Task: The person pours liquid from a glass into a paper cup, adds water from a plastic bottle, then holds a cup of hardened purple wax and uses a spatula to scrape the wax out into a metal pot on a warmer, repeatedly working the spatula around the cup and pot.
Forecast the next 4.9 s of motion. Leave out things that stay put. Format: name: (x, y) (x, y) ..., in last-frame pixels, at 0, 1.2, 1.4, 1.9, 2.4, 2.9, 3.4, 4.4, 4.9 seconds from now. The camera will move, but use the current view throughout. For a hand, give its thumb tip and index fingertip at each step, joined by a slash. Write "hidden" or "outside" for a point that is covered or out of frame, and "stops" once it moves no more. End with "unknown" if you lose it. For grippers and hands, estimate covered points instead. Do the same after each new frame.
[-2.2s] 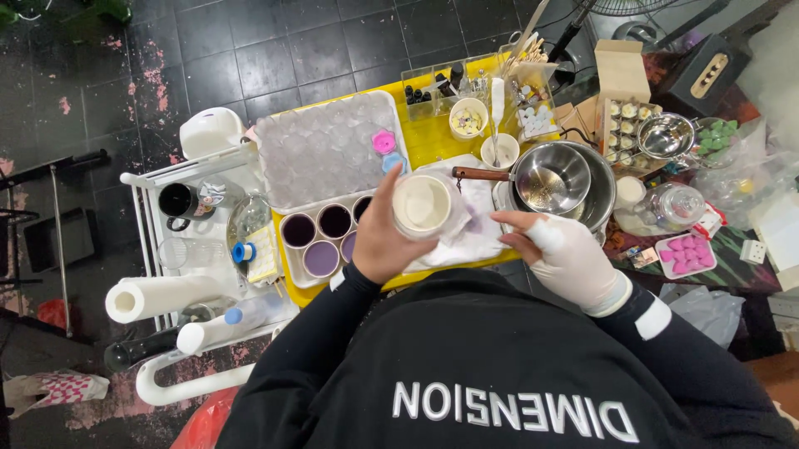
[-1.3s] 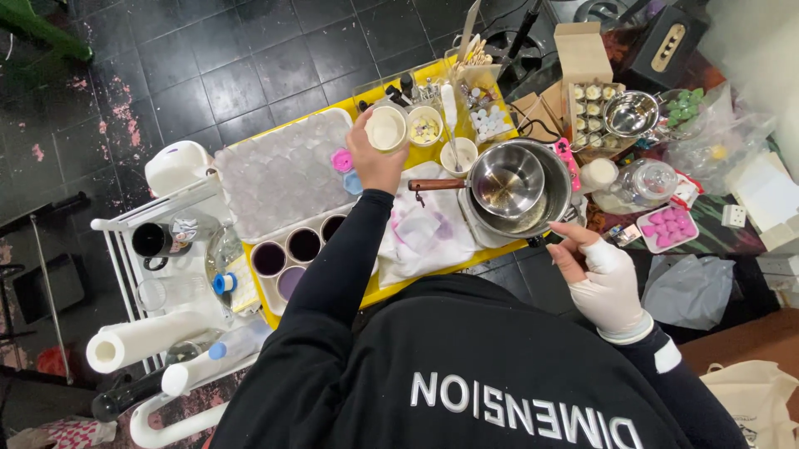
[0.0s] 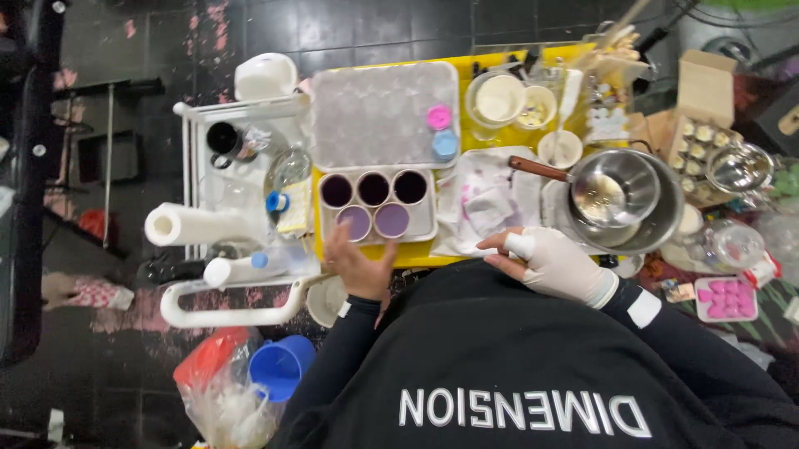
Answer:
paper cup of light purple wax: (392, 221) (428, 250) (448, 247) (482, 263) (479, 261) (480, 255) (463, 268) stops
left hand: (393, 240)/(346, 221) (447, 275)/(430, 218) (459, 274)/(455, 213) (493, 281)/(470, 196) (493, 285)/(481, 204) (492, 282)/(469, 203) (472, 297)/(435, 184) (478, 289)/(448, 195) (481, 294)/(465, 195)
right hand: (489, 263)/(484, 248) (475, 279)/(471, 232) (468, 306)/(464, 220) (461, 305)/(456, 233) (457, 295)/(457, 232) (454, 286)/(463, 225) (453, 302)/(443, 239) (443, 293)/(441, 226) (450, 294)/(448, 234)

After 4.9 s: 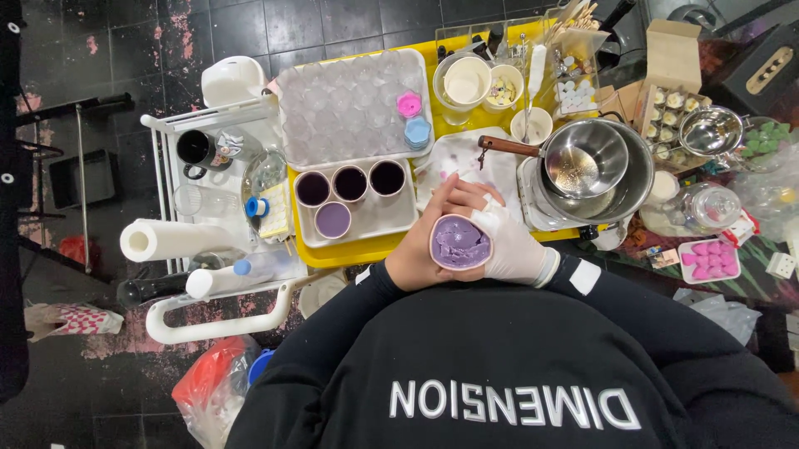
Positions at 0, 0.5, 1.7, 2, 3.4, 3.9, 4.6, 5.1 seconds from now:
paper cup of light purple wax: (459, 243) (457, 224) (451, 229) (451, 232) (445, 232) (445, 233) (444, 234) (412, 231)
left hand: (479, 270)/(456, 173) (475, 247)/(430, 181) (469, 256)/(440, 176) (468, 249)/(443, 176) (460, 243)/(432, 170) (461, 241)/(442, 169) (461, 243)/(440, 172) (447, 255)/(410, 200)
right hand: (447, 273)/(441, 214) (437, 260)/(442, 190) (431, 267)/(430, 203) (431, 272)/(431, 202) (426, 265)/(429, 196) (426, 274)/(429, 200) (426, 275)/(428, 204) (509, 177)/(498, 137)

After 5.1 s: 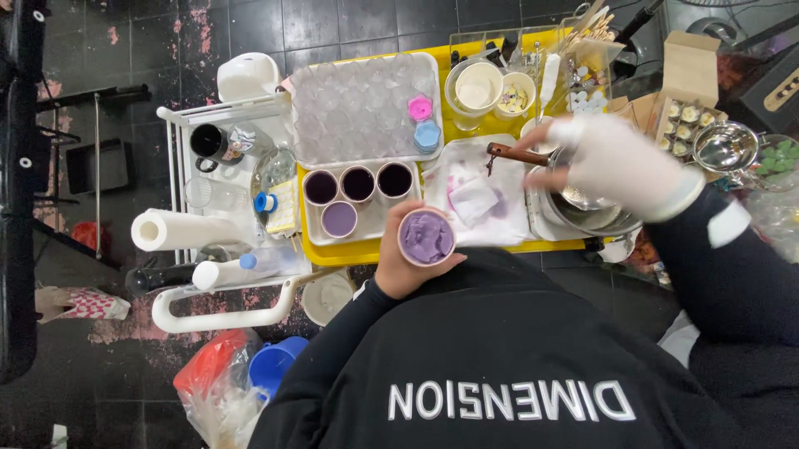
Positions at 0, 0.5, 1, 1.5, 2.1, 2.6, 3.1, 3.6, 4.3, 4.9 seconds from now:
paper cup of light purple wax: (426, 237) (413, 250) (414, 247) (433, 242) (467, 225) (535, 206) (555, 193) (557, 182) (578, 185) (591, 180)
white-handled metal spatula: (547, 94) (533, 100) (541, 100) (576, 78) (657, 120) (658, 156) (742, 190) (702, 186) (680, 159) (682, 153)
left hand: (459, 263)/(425, 207) (445, 263)/(409, 224) (445, 263)/(409, 223) (462, 261)/(431, 218) (497, 244)/(466, 201) (565, 227)/(528, 181) (579, 217)/(549, 169) (579, 210)/(553, 154) (600, 212)/(570, 157) (615, 203)/(582, 154)
right hand: (526, 189)/(516, 149) (524, 57)/(541, 51) (533, 90)/(559, 61) (564, 92)/(574, 83) (707, 98)/(707, 115) (701, 149)/(698, 155) outside/(778, 187) (675, 244)/(701, 211) (718, 136)/(699, 151) (720, 121)/(697, 141)

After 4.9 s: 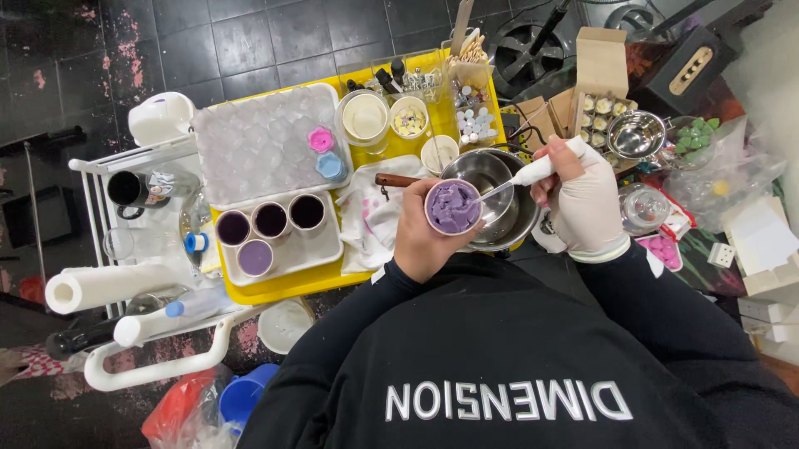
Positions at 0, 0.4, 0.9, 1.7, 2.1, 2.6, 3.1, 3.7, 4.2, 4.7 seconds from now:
paper cup of light purple wax: (453, 207) (454, 201) (453, 201) (445, 201) (436, 208) (417, 208) (416, 205) (421, 200) (428, 203) (448, 213)
white-handled metal spatula: (522, 177) (524, 181) (520, 177) (565, 165) (510, 205) (512, 205) (534, 191) (539, 174) (574, 166) (510, 201)
left hand: (480, 226)/(439, 184) (483, 220)/(438, 179) (481, 221)/(437, 179) (474, 220)/(428, 180) (466, 233)/(426, 185) (438, 247)/(413, 184) (430, 245)/(417, 176) (440, 237)/(422, 171) (453, 227)/(419, 178) (479, 231)/(437, 182)
right hand: (556, 141)/(543, 160) (559, 148)/(548, 158) (556, 141)/(544, 158) (622, 138)/(601, 150) (524, 224)/(514, 209) (532, 231)/(517, 218) (545, 197)/(552, 184) (570, 162)/(566, 159) (638, 150)/(625, 156) (528, 196)/(532, 190)

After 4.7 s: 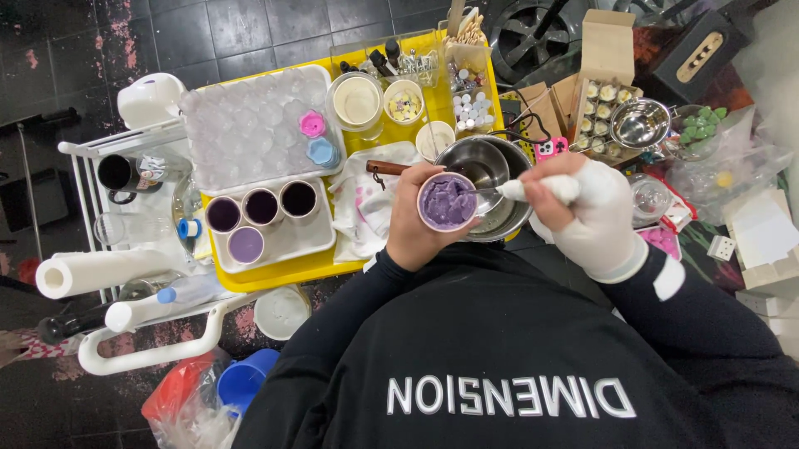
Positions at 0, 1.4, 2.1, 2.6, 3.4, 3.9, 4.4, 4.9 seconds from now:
paper cup of light purple wax: (447, 202) (450, 206) (448, 200) (422, 198) (427, 196) (448, 192) (444, 204) (445, 204)
white-handled metal spatula: (511, 190) (514, 191) (527, 172) (521, 190) (555, 174) (519, 208) (507, 215) (503, 217)
left hand: (478, 221)/(436, 170) (479, 231)/(445, 176) (478, 220)/(441, 172) (456, 214)/(414, 174) (458, 211)/(417, 172) (480, 214)/(443, 167) (473, 227)/(439, 174) (475, 224)/(439, 175)
right hand: (529, 185)/(533, 179) (538, 180)/(536, 178) (574, 142)/(560, 151) (528, 206)/(530, 192) (573, 181)/(582, 172) (534, 245)/(536, 219) (527, 252)/(520, 233) (518, 253)/(518, 233)

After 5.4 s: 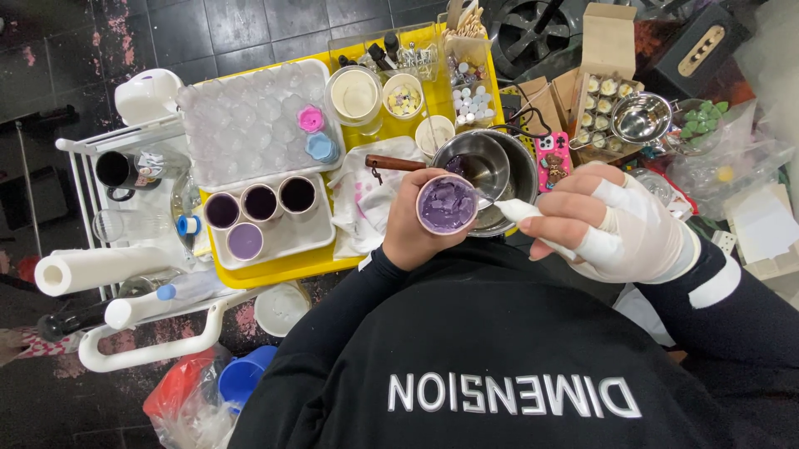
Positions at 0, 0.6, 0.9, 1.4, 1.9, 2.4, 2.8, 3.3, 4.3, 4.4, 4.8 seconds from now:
white-handled metal spatula: (509, 208) (517, 205) (515, 210) (509, 210) (506, 216) (500, 216) (462, 211) (437, 224) (455, 273) (458, 277) (477, 272)
left hand: (474, 224)/(442, 176) (471, 215)/(435, 173) (473, 215)/(429, 171) (472, 212)/(419, 168) (472, 211)/(414, 167) (472, 213)/(420, 169) (474, 218)/(431, 173) (466, 219)/(441, 175) (480, 235)/(459, 179) (478, 239)/(457, 181) (475, 240)/(454, 179)
right hand: (528, 248)/(526, 224) (526, 232)/(535, 213) (523, 232)/(531, 218) (516, 214)/(531, 210) (524, 220)/(535, 216) (508, 243)/(517, 229) (462, 243)/(462, 224) (450, 268)/(433, 247) (506, 315)/(484, 313) (509, 319)/(491, 317) (537, 308)/(508, 308)

